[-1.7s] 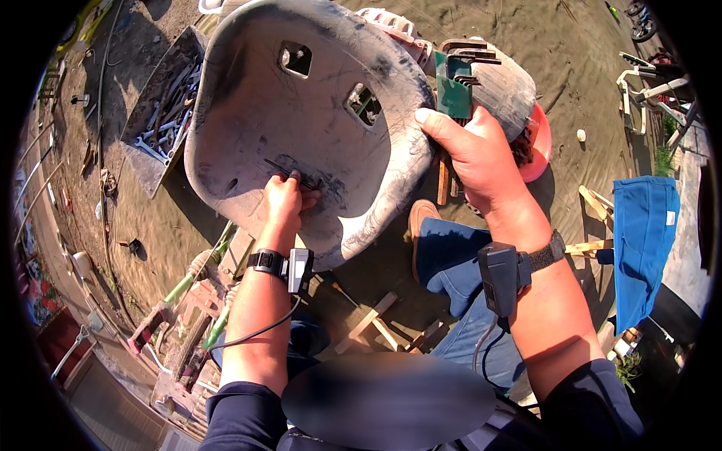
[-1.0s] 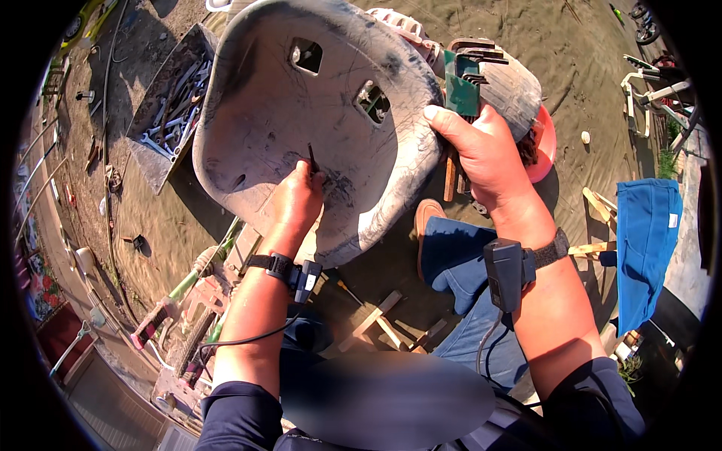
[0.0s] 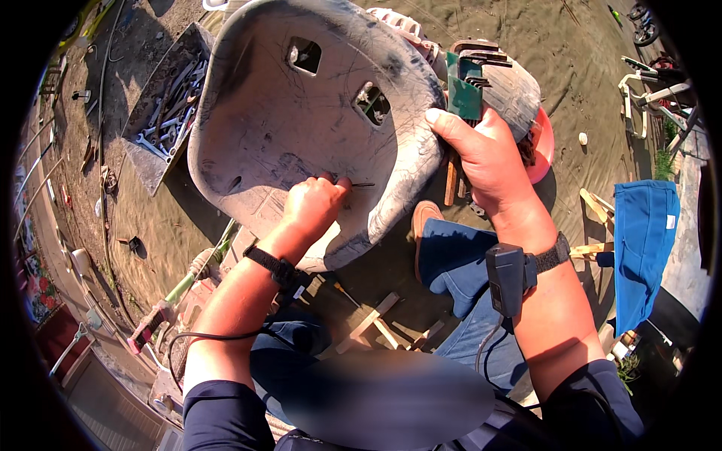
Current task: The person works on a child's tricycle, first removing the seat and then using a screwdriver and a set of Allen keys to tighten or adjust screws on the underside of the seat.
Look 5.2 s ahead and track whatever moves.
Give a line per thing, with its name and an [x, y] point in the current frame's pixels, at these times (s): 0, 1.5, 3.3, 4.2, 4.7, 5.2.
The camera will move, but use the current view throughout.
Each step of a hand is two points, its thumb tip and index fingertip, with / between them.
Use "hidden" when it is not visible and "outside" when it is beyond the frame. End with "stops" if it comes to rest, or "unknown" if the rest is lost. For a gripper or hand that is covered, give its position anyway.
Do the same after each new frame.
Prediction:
long black Allen key: [358, 185] [334, 172] [307, 197] [311, 198] stops
left hand: [330, 196]/[335, 191] [325, 186]/[322, 181] [305, 217]/[300, 200] [303, 214]/[301, 204] [300, 215]/[299, 205] [300, 221]/[304, 211]

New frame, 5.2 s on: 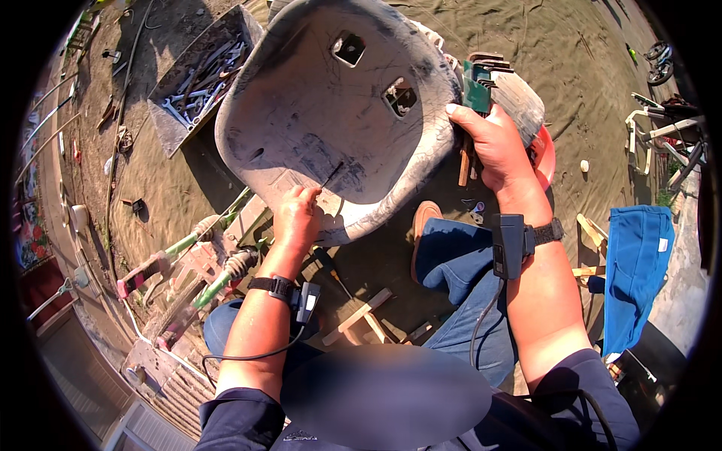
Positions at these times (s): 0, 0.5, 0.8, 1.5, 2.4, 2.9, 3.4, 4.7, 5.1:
left hand: [312, 199]/[317, 190] [311, 197]/[313, 189] [313, 194]/[312, 188] [327, 206]/[320, 190] [317, 192]/[308, 182] [311, 183]/[315, 187] [320, 195]/[307, 180] [317, 182]/[313, 184] [310, 187]/[321, 194]

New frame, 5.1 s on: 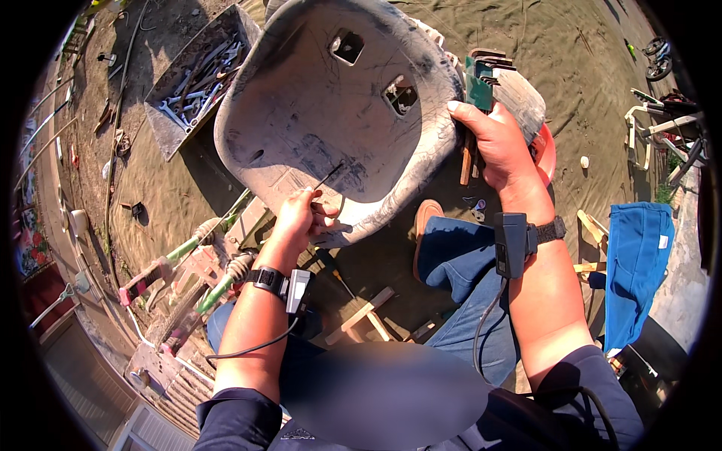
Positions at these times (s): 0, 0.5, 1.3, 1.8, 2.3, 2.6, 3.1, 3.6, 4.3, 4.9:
long black Allen key: [327, 177] [328, 176] [327, 178] [325, 175] [300, 147] [296, 148] [291, 149] [277, 166] [269, 135] [274, 124]
left hand: [309, 188]/[321, 194] [323, 202]/[318, 188] [320, 195]/[312, 183] [313, 187]/[313, 193] [283, 175]/[291, 169] [282, 173]/[288, 168] [270, 169]/[273, 164] [254, 168]/[244, 161] [275, 142]/[271, 133] [256, 125]/[253, 122]

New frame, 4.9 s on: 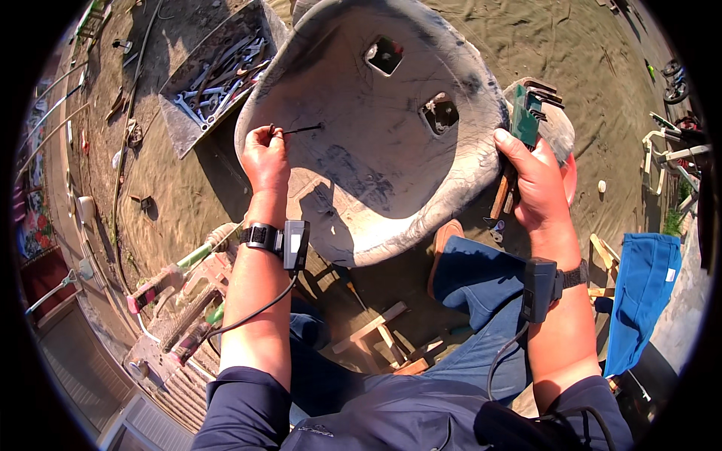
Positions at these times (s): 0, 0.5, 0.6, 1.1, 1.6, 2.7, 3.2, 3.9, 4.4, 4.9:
long black Allen key: [297, 131] [300, 132] [301, 133] [302, 136] [308, 138] [311, 133] [309, 135] [301, 136] stops
left hand: [278, 130]/[275, 127] [281, 138]/[279, 136] [281, 139]/[279, 138] [288, 150]/[287, 148] [294, 160]/[301, 157] [302, 139]/[300, 136] [296, 138]/[302, 143] [287, 154]/[287, 132] [281, 145]/[283, 137] [282, 146]/[277, 142]

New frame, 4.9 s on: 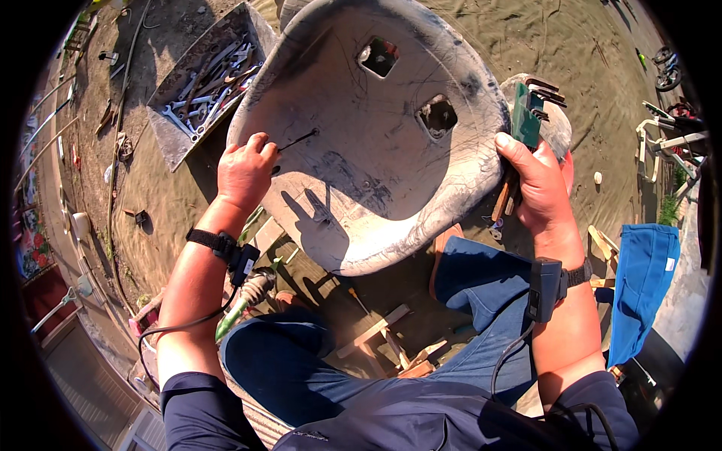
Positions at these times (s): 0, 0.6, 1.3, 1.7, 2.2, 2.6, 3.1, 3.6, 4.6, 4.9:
left hand: [276, 155]/[270, 150] [287, 159]/[280, 155] [284, 172]/[284, 149] [276, 138]/[279, 137] [279, 155]/[273, 146] [274, 151]/[275, 151] [278, 155]/[275, 145] [274, 146]/[273, 145] [278, 150]/[276, 149] [284, 155]/[280, 145]

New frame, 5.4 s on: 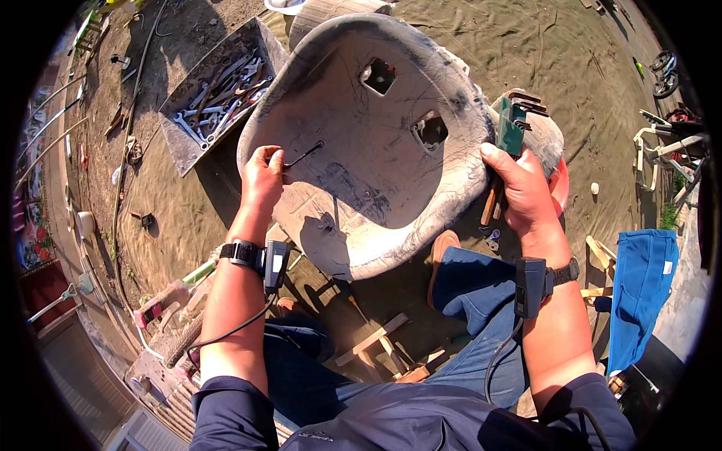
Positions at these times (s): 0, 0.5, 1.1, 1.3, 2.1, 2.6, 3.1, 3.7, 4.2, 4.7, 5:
long black Allen key: [301, 156] [301, 155] [300, 154] [297, 152] [291, 158] [258, 201] [228, 284] [237, 314] [265, 318] [264, 307] [231, 297]
Allen key set in green holder: [511, 129] [510, 129] [510, 130] [509, 130] [510, 131] [513, 136] [457, 202] [365, 298] [337, 329] stops
small metal seat bolt: [319, 143] [321, 144] [321, 144] [321, 143] [312, 146] [288, 172] [251, 241] [261, 282] [292, 299] [308, 279] [305, 274]
left hand: [282, 151]/[282, 152] [290, 163]/[286, 152] [283, 157]/[282, 157] [290, 165]/[284, 153] [268, 155]/[274, 166] [227, 207]/[241, 212] [196, 302]/[214, 297] [205, 330]/[223, 327] [224, 330]/[242, 328] [241, 321]/[251, 319] [247, 333]/[240, 311]
right hand: [487, 144]/[478, 132] [488, 144]/[480, 134] [486, 144]/[478, 134] [487, 145]/[477, 131] [488, 146]/[478, 132] [491, 137]/[480, 132] [430, 237]/[433, 214] [380, 310]/[380, 292] [295, 316]/[280, 292] [314, 278]/[295, 270] [309, 272]/[297, 264]

